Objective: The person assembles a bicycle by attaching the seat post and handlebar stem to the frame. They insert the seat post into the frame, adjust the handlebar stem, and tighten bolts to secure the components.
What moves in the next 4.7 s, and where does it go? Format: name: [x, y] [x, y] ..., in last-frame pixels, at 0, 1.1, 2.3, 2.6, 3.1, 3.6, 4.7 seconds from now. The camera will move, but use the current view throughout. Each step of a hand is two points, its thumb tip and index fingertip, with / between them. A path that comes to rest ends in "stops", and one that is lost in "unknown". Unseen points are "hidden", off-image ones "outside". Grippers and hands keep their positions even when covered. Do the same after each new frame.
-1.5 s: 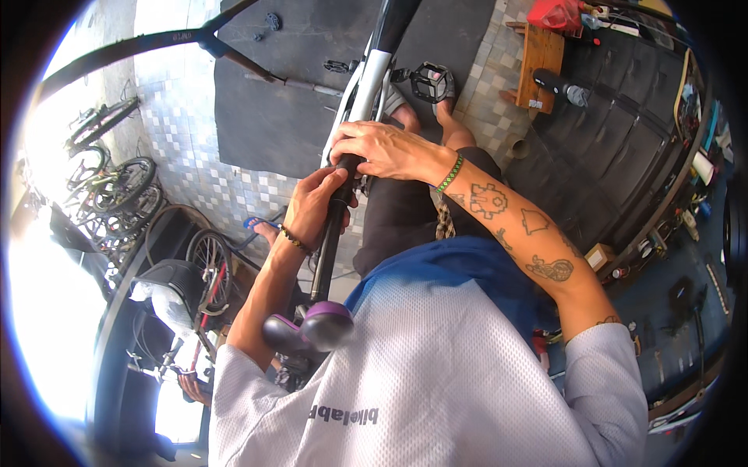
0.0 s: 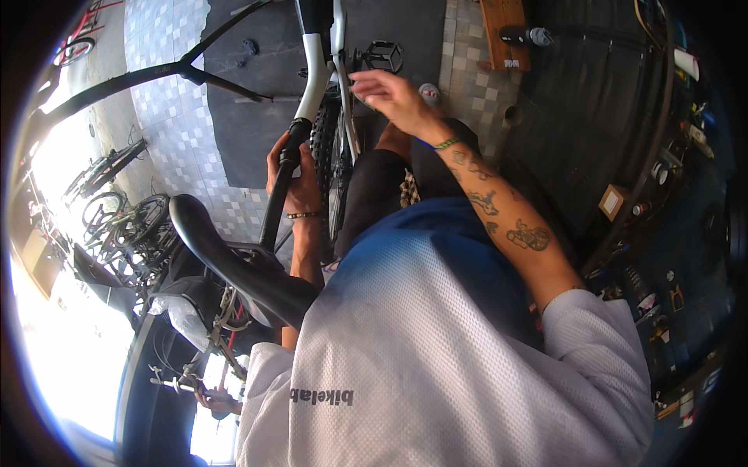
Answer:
black seat post with purple and black saddle: [271, 222] [228, 192] [234, 239] [236, 239] [266, 206] [259, 190] [256, 187]
left hand: [303, 147]/[287, 136] [250, 134]/[258, 124] [245, 181]/[248, 169] [255, 175]/[259, 160] [268, 154]/[275, 144] [274, 133]/[277, 124] [276, 130]/[277, 122]
right hand: [371, 101]/[354, 82] [494, 207]/[492, 200] [522, 186]/[521, 178] [488, 147]/[487, 135] [324, 136]/[296, 106] [308, 122]/[289, 107] [316, 117]/[289, 107]

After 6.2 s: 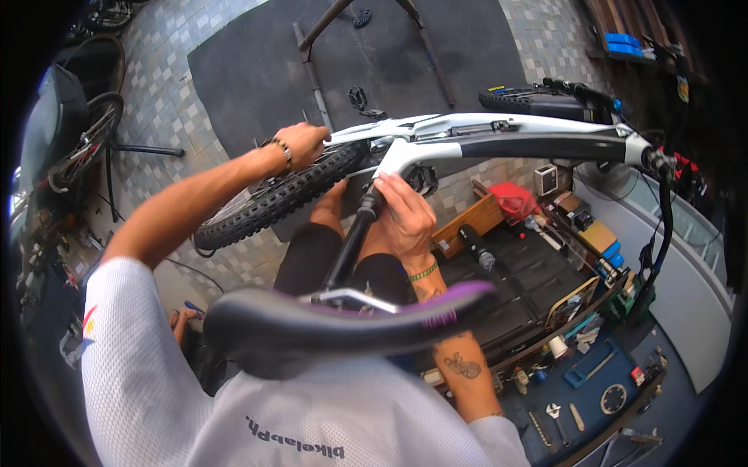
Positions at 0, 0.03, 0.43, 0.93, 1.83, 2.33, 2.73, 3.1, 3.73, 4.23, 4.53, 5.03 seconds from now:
black seat post with purple and black saddle: [346, 259] [348, 260] [344, 262] [339, 271] [342, 257] [338, 254] [336, 253] [338, 257] [336, 268] [339, 269] [335, 261] [335, 246]
left hand: [323, 145]/[330, 142] [329, 137]/[331, 136] [389, 114]/[388, 110] [383, 119]/[379, 120] [380, 209]/[379, 175] [376, 204]/[376, 178] [376, 207]/[375, 179] [331, 158]/[345, 151] [391, 123]/[384, 118] [386, 118]/[380, 115] [349, 156]/[371, 138] [376, 206]/[373, 178]

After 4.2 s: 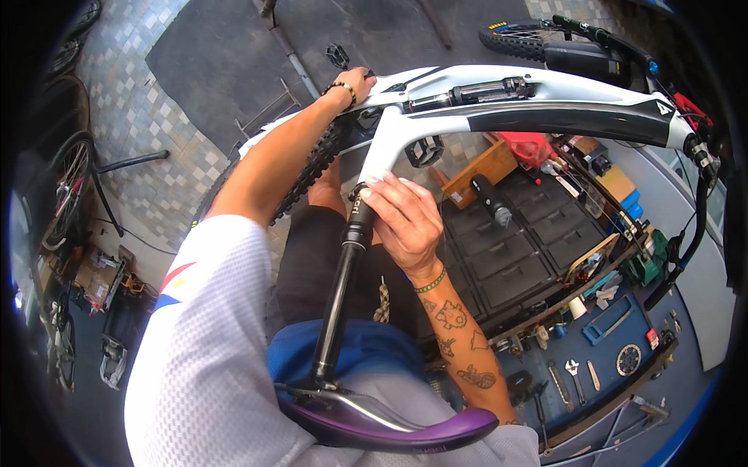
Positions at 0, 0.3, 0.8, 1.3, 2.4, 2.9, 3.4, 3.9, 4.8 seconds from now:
black seat post with purple and black saddle: [339, 298] [333, 287] [331, 270] [315, 231] [216, 274] [275, 313] [327, 334] [302, 364] [259, 401]
left hand: [373, 82]/[365, 78] [331, 150]/[354, 124] [371, 215]/[361, 189] [354, 206]/[345, 186] [295, 219]/[287, 200] [330, 257]/[329, 243] [354, 275]/[349, 257] [330, 318]/[329, 309] [296, 363]/[284, 359]
right hand: [374, 207]/[367, 192] [375, 206]/[367, 188] [375, 203]/[371, 181] [395, 234]/[431, 206] [428, 303]/[438, 292] [347, 240]/[365, 193] [334, 217]/[341, 204] [308, 262]/[335, 255] [266, 301]/[284, 295]

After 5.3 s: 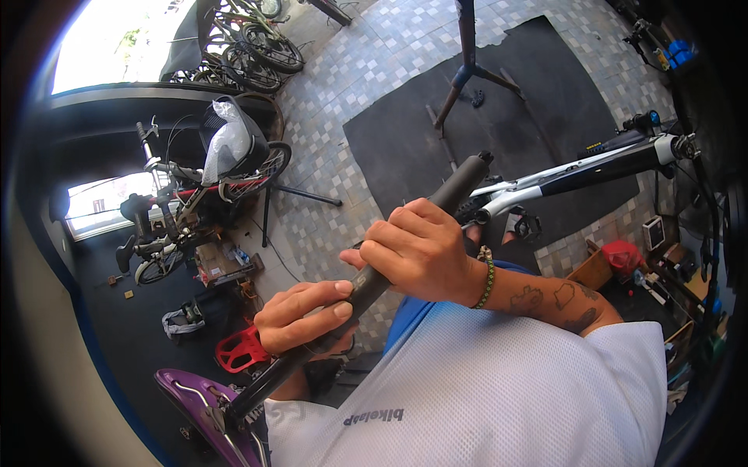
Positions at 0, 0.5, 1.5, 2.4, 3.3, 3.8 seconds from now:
black seat post with purple and black saddle: [327, 327] [325, 333] [394, 235] [555, 278] [453, 287] [430, 278]
left hand: [357, 322]/[346, 306] [345, 346]/[349, 332] [418, 259]/[422, 211] [561, 305]/[577, 272] [468, 281]/[458, 278] [439, 275]/[434, 278]
right hand: [355, 253]/[375, 255] [363, 261]/[376, 265] [479, 221]/[482, 213] [591, 289]/[595, 303] [640, 217]/[643, 212] [691, 170]/[688, 168]

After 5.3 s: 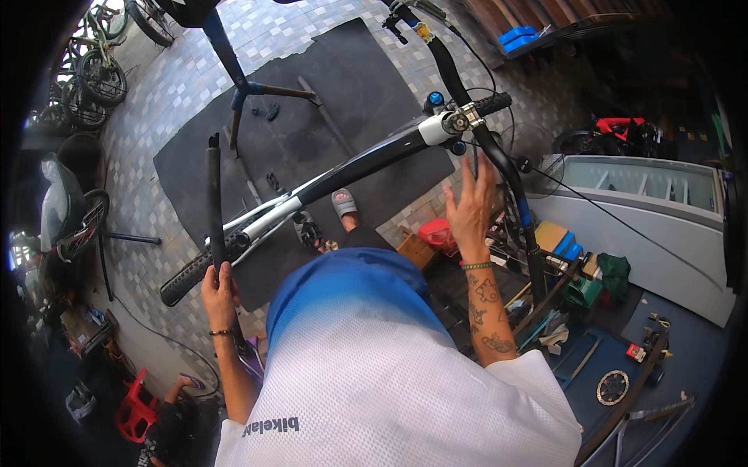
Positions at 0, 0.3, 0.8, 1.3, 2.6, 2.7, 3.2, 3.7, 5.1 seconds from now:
black seat post with purple and black saddle: [222, 280] [214, 286] [218, 299] [230, 251] [235, 251] [234, 250] [234, 251] [235, 250] [229, 307]
thin black control cable: [573, 191] [536, 189] [453, 185] [494, 162] [491, 156] [483, 145] [477, 145] [485, 152] [456, 145]
left hand: [226, 263]/[230, 277] [216, 271]/[221, 284] [220, 278]/[224, 290] [245, 235]/[238, 240] [250, 242]/[238, 235] [251, 243]/[238, 233] [250, 242]/[238, 234] [250, 243]/[237, 237] [238, 293]/[225, 287]
right hand: [449, 184]/[463, 159] [487, 163]/[497, 153] [456, 168]/[454, 162] [494, 149]/[487, 145] [500, 150]/[485, 144] [489, 144]/[475, 142] [470, 133]/[458, 133] [490, 149]/[475, 144] [441, 139]/[440, 146]

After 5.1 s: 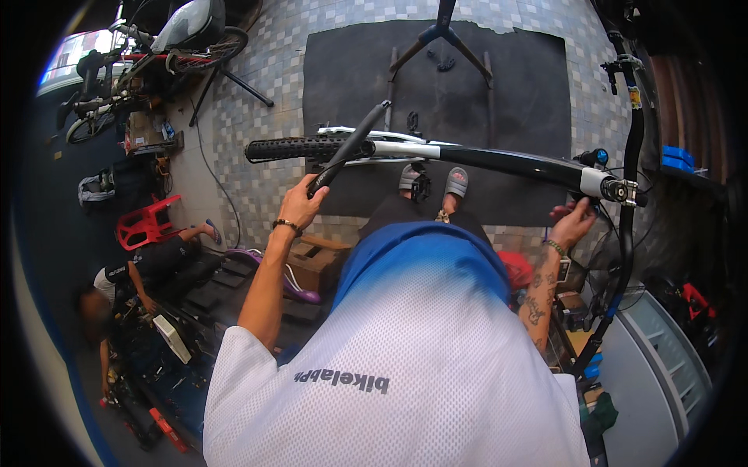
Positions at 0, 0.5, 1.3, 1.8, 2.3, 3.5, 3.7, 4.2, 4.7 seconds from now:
black seat post with purple and black saddle: [309, 194] [291, 235] [304, 241] [306, 241] [305, 242] [304, 254] stops
left hand: [327, 188]/[317, 176] [313, 231]/[306, 199] [318, 232]/[315, 216] [302, 220]/[313, 226] [302, 216]/[309, 239] [300, 229]/[313, 242] [299, 227]/[311, 240] [301, 224]/[309, 245] [308, 220]/[314, 235]
right hand: [586, 194]/[580, 199] [334, 183]/[323, 173] [330, 208]/[319, 206] stops

